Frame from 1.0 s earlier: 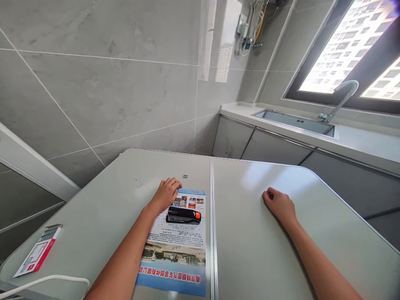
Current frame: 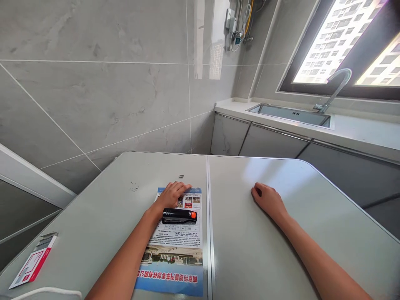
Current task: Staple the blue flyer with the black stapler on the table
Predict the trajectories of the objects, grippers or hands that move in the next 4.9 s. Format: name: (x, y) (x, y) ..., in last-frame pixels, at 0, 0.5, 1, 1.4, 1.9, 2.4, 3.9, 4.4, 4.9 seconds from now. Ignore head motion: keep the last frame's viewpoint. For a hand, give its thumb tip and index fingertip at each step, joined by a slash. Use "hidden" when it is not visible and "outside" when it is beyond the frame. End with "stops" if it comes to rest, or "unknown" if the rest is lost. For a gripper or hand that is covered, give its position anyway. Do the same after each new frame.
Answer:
blue and white flyer: (174, 237) (174, 237) (174, 237) (174, 237) (174, 237) (176, 238) (177, 237) (188, 239) (211, 234)
left hand: (182, 196)/(192, 187) (182, 196)/(196, 186) (178, 196)/(191, 188) (179, 189)/(182, 190) (178, 188)/(179, 192) (182, 192)/(184, 191) (177, 190)/(180, 192) (183, 195)/(187, 192) (190, 204)/(196, 199)
right hand: (254, 190)/(258, 196) (246, 192)/(251, 198) (246, 192)/(251, 198) (246, 192)/(251, 197) (206, 215)/(200, 216) (206, 217)/(199, 217) (208, 232)/(203, 230) (216, 233)/(214, 231) (239, 228)/(237, 229)

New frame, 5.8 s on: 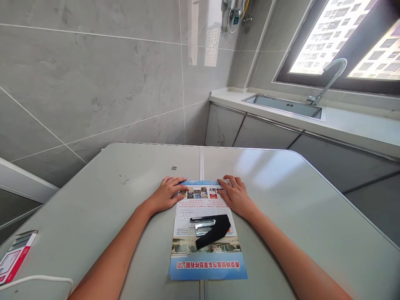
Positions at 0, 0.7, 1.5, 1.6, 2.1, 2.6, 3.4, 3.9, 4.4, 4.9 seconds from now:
black stapler with orange button: (211, 229) (210, 230) (206, 210) (206, 211) (208, 202) (207, 201) (207, 201) (211, 199) (206, 202) (213, 195)
left hand: (184, 195)/(189, 191) (185, 194)/(191, 190) (184, 194)/(190, 190) (185, 194)/(191, 190) (185, 194)/(191, 190) (185, 194)/(188, 195) (194, 212)/(193, 202) (193, 215)/(195, 191) (180, 177)/(195, 188) (180, 183)/(186, 178)
right hand: (221, 190)/(217, 181) (216, 252)/(202, 219) (209, 217)/(202, 207) (209, 214)/(203, 207) (209, 207)/(206, 197) (227, 196)/(229, 206) (223, 197)/(228, 205) (216, 202)/(210, 197) (217, 211)/(203, 210) (216, 198)/(214, 193)

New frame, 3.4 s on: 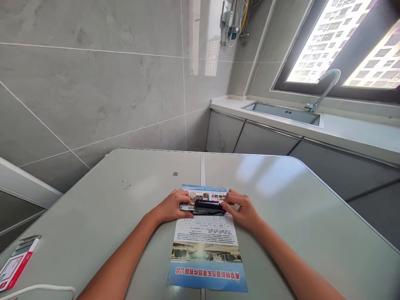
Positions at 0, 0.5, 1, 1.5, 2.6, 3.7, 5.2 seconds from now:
black stapler with orange button: (208, 208) (212, 205) (207, 208) (214, 201) (205, 216) (209, 213) (214, 202)
small strip of staples: hidden hidden hidden hidden (196, 202) (235, 181) (235, 181)
left hand: (195, 218)/(193, 208) (194, 221)/(196, 196) (182, 182)/(196, 194) (181, 188)/(187, 183) (195, 206)/(195, 202) (178, 188)/(180, 179) (196, 203)/(196, 202)
right hand: (223, 203)/(228, 211) (216, 208)/(211, 203) (217, 218)/(203, 216) (217, 204)/(215, 199) (203, 224)/(195, 207) (239, 188)/(234, 182) (215, 206)/(215, 197)

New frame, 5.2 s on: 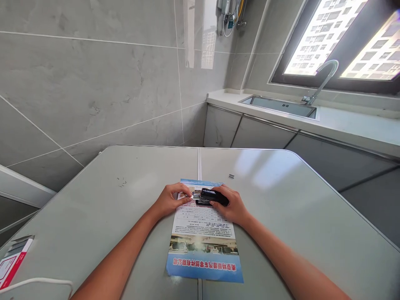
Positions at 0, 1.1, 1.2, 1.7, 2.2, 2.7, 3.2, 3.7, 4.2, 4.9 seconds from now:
blue and white flyer: (204, 225) (204, 225) (204, 225) (204, 225) (215, 227) (229, 229) (224, 236) (223, 234) (221, 239) (207, 244)
black stapler with orange button: (211, 197) (214, 199) (213, 203) (204, 209) (208, 219) (222, 221) (224, 213) (257, 201) (252, 196) (241, 198)
left hand: (192, 198)/(192, 198) (187, 200)/(188, 203) (191, 203)/(191, 202) (185, 189)/(185, 190) (191, 195)/(196, 187) (193, 195)/(197, 190) (193, 210)/(207, 194) (195, 209)/(208, 190) (197, 210)/(208, 196) (202, 216)/(210, 206)
right hand: (212, 201)/(211, 192) (213, 204)/(212, 195) (212, 208)/(211, 199) (202, 215)/(202, 203) (213, 225)/(211, 219) (228, 226)/(224, 220) (227, 215)/(219, 203) (257, 203)/(250, 196) (248, 200)/(243, 193) (237, 201)/(229, 189)

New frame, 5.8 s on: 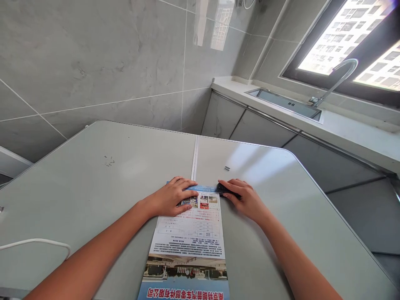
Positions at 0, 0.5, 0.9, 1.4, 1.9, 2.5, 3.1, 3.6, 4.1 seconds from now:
blue and white flyer: (188, 237) (188, 237) (188, 237) (188, 237) (188, 237) (230, 229) stops
black stapler with orange button: (229, 190) (229, 191) (225, 191) (237, 177) (179, 218) (224, 217) stops
left hand: (191, 206)/(200, 196) (191, 206)/(201, 196) (190, 207)/(199, 196) (185, 200)/(196, 191) (168, 167)/(175, 167) (154, 159)/(155, 158) (147, 157)/(142, 157) (149, 157)/(144, 157) (159, 162)/(158, 163)
right hand: (226, 192)/(218, 182) (225, 192)/(217, 183) (224, 192)/(214, 187) (241, 181)/(242, 179) (181, 227)/(184, 221) (230, 230)/(231, 219) (254, 177)/(262, 185) (254, 176)/(262, 185) (238, 233)/(220, 219)

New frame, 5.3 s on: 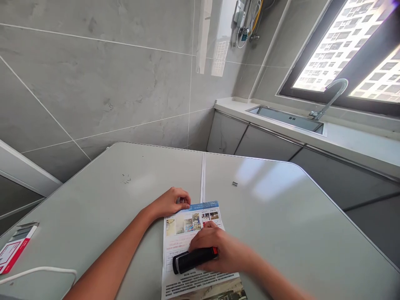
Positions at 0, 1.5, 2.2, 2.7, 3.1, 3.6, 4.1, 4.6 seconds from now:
blue and white flyer: (199, 260) (165, 243) (165, 243) (165, 243) (165, 243) (170, 229) (168, 227) (179, 228)
black stapler with orange button: (195, 259) (157, 226) stops
small strip of staples: (235, 183) (227, 178) (178, 170) stops
left hand: (189, 207)/(190, 209) (161, 174)/(154, 183) (164, 176)/(155, 184) (173, 189)/(170, 193) (176, 190)/(174, 191) (177, 182)/(176, 187) (174, 181)/(173, 186) (179, 183)/(180, 185)
right hand: (200, 272)/(191, 259) (228, 181)/(223, 179) (197, 165)/(198, 173) (250, 186)/(253, 195) (249, 186)/(252, 195) (201, 203)/(201, 202) (195, 215)/(194, 213) (205, 213)/(201, 215)

